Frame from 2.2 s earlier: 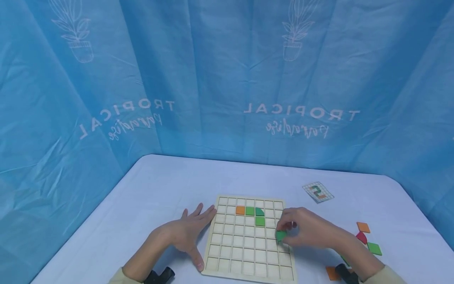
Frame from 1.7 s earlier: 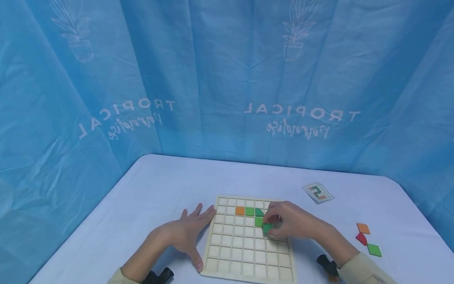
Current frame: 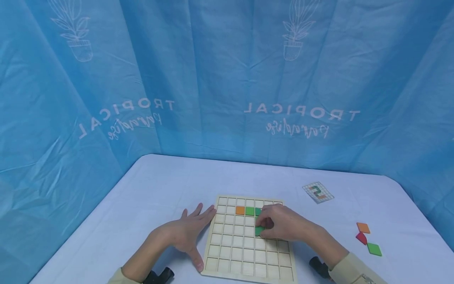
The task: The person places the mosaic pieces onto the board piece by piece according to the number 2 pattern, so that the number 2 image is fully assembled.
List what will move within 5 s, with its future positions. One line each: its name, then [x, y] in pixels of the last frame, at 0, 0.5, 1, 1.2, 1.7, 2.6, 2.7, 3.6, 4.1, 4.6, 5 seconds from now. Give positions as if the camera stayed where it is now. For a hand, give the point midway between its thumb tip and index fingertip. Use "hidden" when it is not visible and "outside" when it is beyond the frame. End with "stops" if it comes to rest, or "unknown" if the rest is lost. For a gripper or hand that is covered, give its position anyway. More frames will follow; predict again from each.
light green square tile: [348, 260] [348, 260] [348, 260] [348, 260] [348, 260] [346, 256] [345, 256] [312, 235] [296, 231] [279, 226] [266, 226]
right hand: [253, 231] [270, 225] [299, 230] [309, 233] [329, 246] [335, 256] [335, 255] [304, 235] [287, 231] [271, 226] [257, 227]

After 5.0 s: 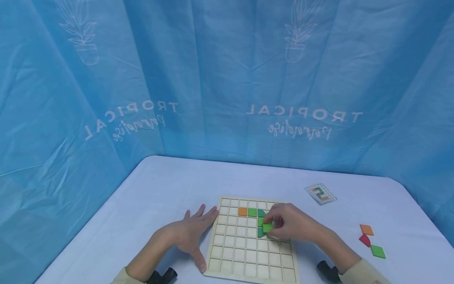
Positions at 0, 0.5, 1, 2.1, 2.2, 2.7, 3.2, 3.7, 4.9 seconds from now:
light green square tile: [268, 227] [255, 231] stops
red quarter-circle tile: [365, 240] [365, 240] [365, 240] [365, 240] [365, 240] hidden hidden hidden [355, 235]
right hand: [260, 228] [247, 232] [243, 233] [278, 226] [282, 226] [308, 226] [334, 229] [348, 234] [345, 236]

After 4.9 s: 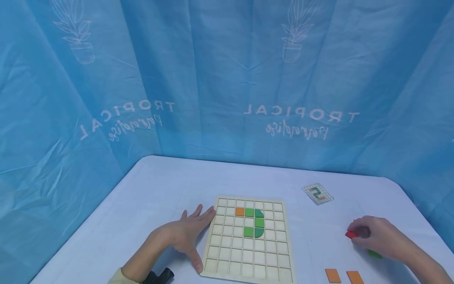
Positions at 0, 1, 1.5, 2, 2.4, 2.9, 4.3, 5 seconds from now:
red quarter-circle tile: [351, 234] [305, 224] [289, 223] [273, 221] [260, 223] [248, 223] [238, 230] [238, 231]
right hand: [342, 236] [298, 225] [283, 223] [266, 222] [254, 224] [241, 225] [231, 233] [234, 234]

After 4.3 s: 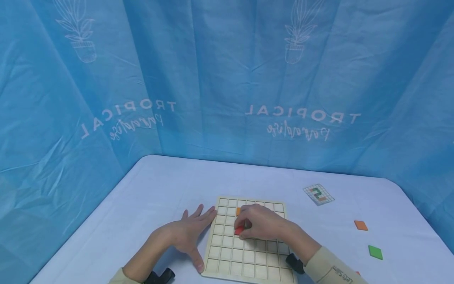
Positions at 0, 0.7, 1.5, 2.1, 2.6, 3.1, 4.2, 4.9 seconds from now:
right hand: [232, 233] [235, 234] [252, 226] [275, 224] [298, 225] [321, 231] [362, 249] [363, 254]

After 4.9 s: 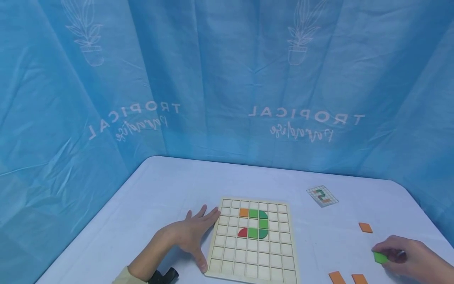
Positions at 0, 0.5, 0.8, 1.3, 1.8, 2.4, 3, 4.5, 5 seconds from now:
light green square tile: [381, 257] [372, 253] [362, 247] [340, 242] [324, 237] [310, 236] [293, 234] [248, 239] [240, 242]
right hand: [368, 257] [359, 253] [350, 247] [328, 241] [315, 238] [302, 236] [285, 233] [238, 240] [232, 243]

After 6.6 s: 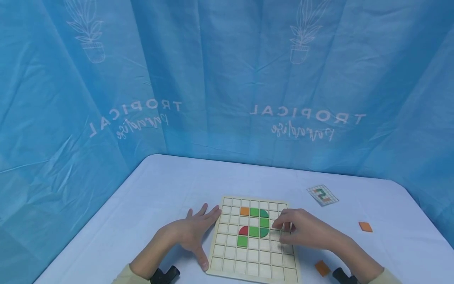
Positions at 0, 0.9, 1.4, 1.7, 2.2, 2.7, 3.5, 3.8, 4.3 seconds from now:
orange square tile: [322, 268] [322, 268] [322, 268] [323, 269] [322, 269] [322, 272] [318, 267] [310, 261] [288, 252]
right hand: [270, 234] [303, 249] [312, 262] [314, 269] [313, 270] [312, 268] [306, 267] [297, 260] [279, 250]

